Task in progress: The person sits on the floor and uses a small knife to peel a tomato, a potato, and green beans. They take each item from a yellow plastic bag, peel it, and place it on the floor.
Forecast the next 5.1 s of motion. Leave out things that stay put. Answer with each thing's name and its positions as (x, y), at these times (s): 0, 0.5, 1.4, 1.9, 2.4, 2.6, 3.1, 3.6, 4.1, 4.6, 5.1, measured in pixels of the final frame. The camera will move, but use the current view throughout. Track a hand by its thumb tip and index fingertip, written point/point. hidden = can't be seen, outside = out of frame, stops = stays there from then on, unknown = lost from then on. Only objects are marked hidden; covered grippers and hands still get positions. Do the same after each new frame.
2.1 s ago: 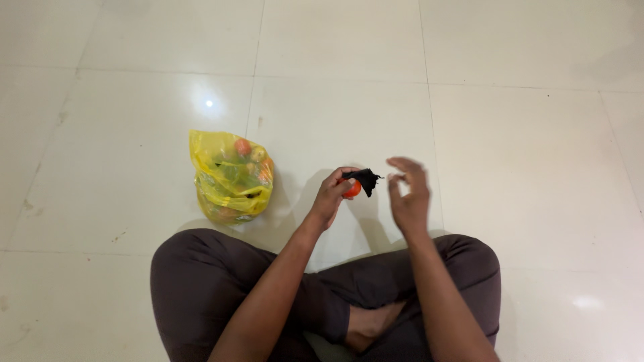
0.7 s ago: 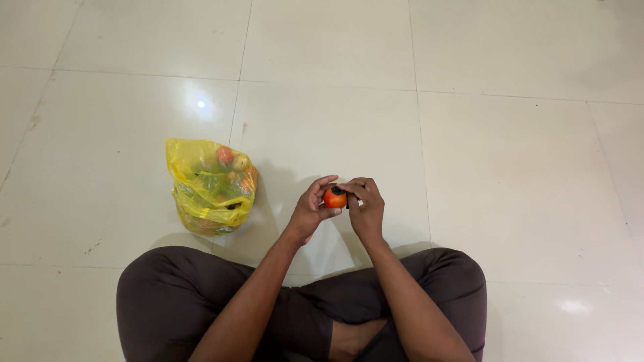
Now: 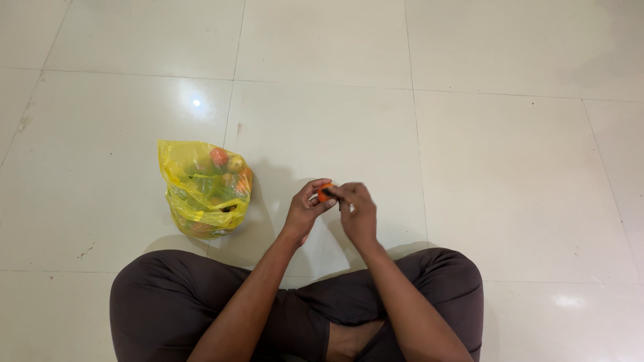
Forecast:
left hand: (334, 204)/(331, 181) (338, 210)/(335, 184) (334, 208)/(334, 183) (334, 208)/(332, 183) (334, 207)/(329, 180) (333, 207)/(329, 178) (329, 200)/(327, 177) (315, 184)/(321, 173) (328, 198)/(327, 178) stops
right hand: (343, 197)/(333, 186) (349, 192)/(339, 179) (340, 203)/(328, 193) (337, 204)/(324, 197) (349, 192)/(340, 181) (343, 196)/(334, 186) (350, 190)/(343, 180) (334, 197)/(330, 185) (339, 195)/(334, 183) stops

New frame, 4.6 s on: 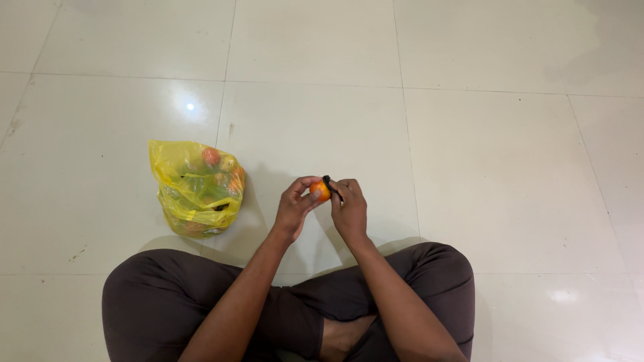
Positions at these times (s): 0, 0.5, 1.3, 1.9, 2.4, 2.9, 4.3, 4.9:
right hand: (334, 192)/(330, 181) (335, 191)/(330, 180) (332, 194)/(327, 183) (337, 191)/(332, 181) (338, 190)/(335, 181) (337, 194)/(329, 179) (330, 197)/(318, 188) (331, 196)/(318, 187)

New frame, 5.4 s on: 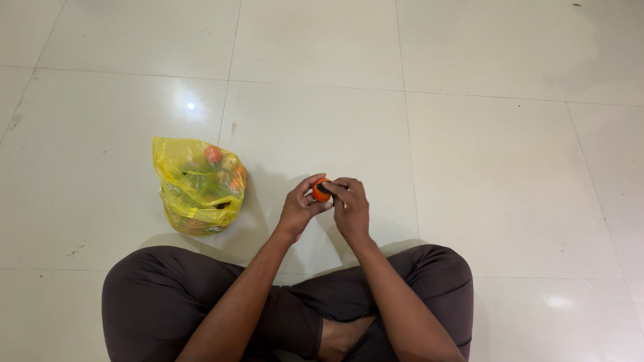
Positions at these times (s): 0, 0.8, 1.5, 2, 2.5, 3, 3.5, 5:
left hand: (327, 204)/(324, 177) (323, 196)/(318, 173) (330, 205)/(326, 180) (319, 194)/(313, 178) stops

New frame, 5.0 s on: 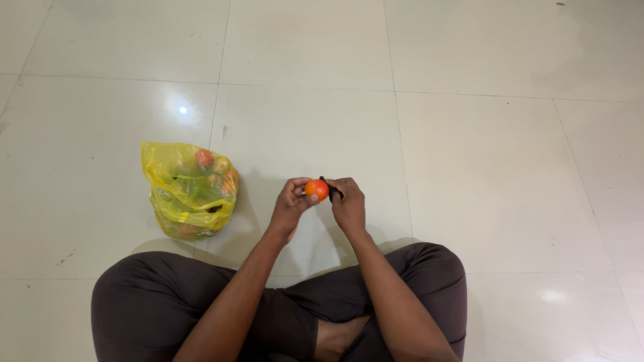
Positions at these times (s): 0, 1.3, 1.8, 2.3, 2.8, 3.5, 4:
red tomato: (317, 190) (316, 190) (321, 200) (369, 147) (371, 138) (366, 149) (366, 149)
small black cloth: (331, 188) (323, 182) (356, 179) (402, 165) (394, 164) (377, 175) (368, 178)
left hand: (316, 196)/(311, 180) (316, 198)/(314, 180) (319, 207)/(313, 185) (365, 161)/(358, 142) (363, 157)/(361, 130) (210, 187)/(206, 187) (187, 175)/(153, 163)
right hand: (337, 191)/(326, 180) (334, 189)/(323, 180) (371, 185)/(358, 173) (407, 165)/(402, 154) (399, 162)/(394, 152) (382, 172)/(376, 164) (374, 175)/(368, 168)

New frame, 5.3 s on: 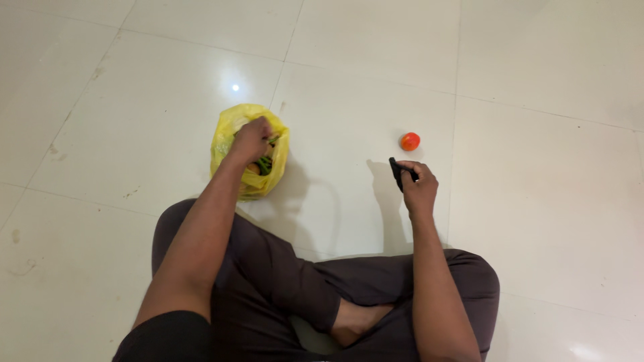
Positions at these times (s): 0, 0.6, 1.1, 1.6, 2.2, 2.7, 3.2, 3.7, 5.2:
small black cloth: (399, 174) (390, 170) (387, 172) (385, 170) (377, 171) (365, 167) (364, 173) (355, 170) (354, 173)
small brown potato: hidden hidden (260, 137) (255, 141) (260, 121) (353, 166) (355, 171) (354, 169) (350, 166)
left hand: (267, 146)/(270, 133) (264, 149)/(262, 138) (266, 142)/(254, 123) (265, 147)/(255, 144) (266, 124)/(267, 116) (350, 167)/(351, 157) (353, 177)/(355, 163) (353, 179)/(355, 162) (350, 171)/(350, 164)
right hand: (405, 171)/(399, 164) (397, 168)/(391, 162) (393, 170)/(388, 163) (392, 170)/(386, 163) (384, 170)/(378, 163) (370, 170)/(368, 154) (367, 176)/(363, 160) (362, 179)/(355, 165) (362, 176)/(357, 164)

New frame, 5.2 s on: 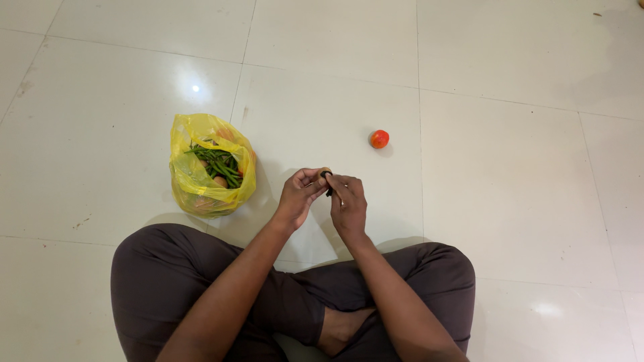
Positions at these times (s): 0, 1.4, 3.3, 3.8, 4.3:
small black cloth: (329, 183) (338, 185) (339, 191) (340, 197) (339, 183)
small brown potato: (324, 175) (331, 184) (328, 194) (328, 198) (328, 186)
left hand: (325, 181)/(323, 172) (330, 190)/(330, 175) (335, 200)/(329, 186) (337, 204)/(331, 189) (331, 191)/(329, 179)

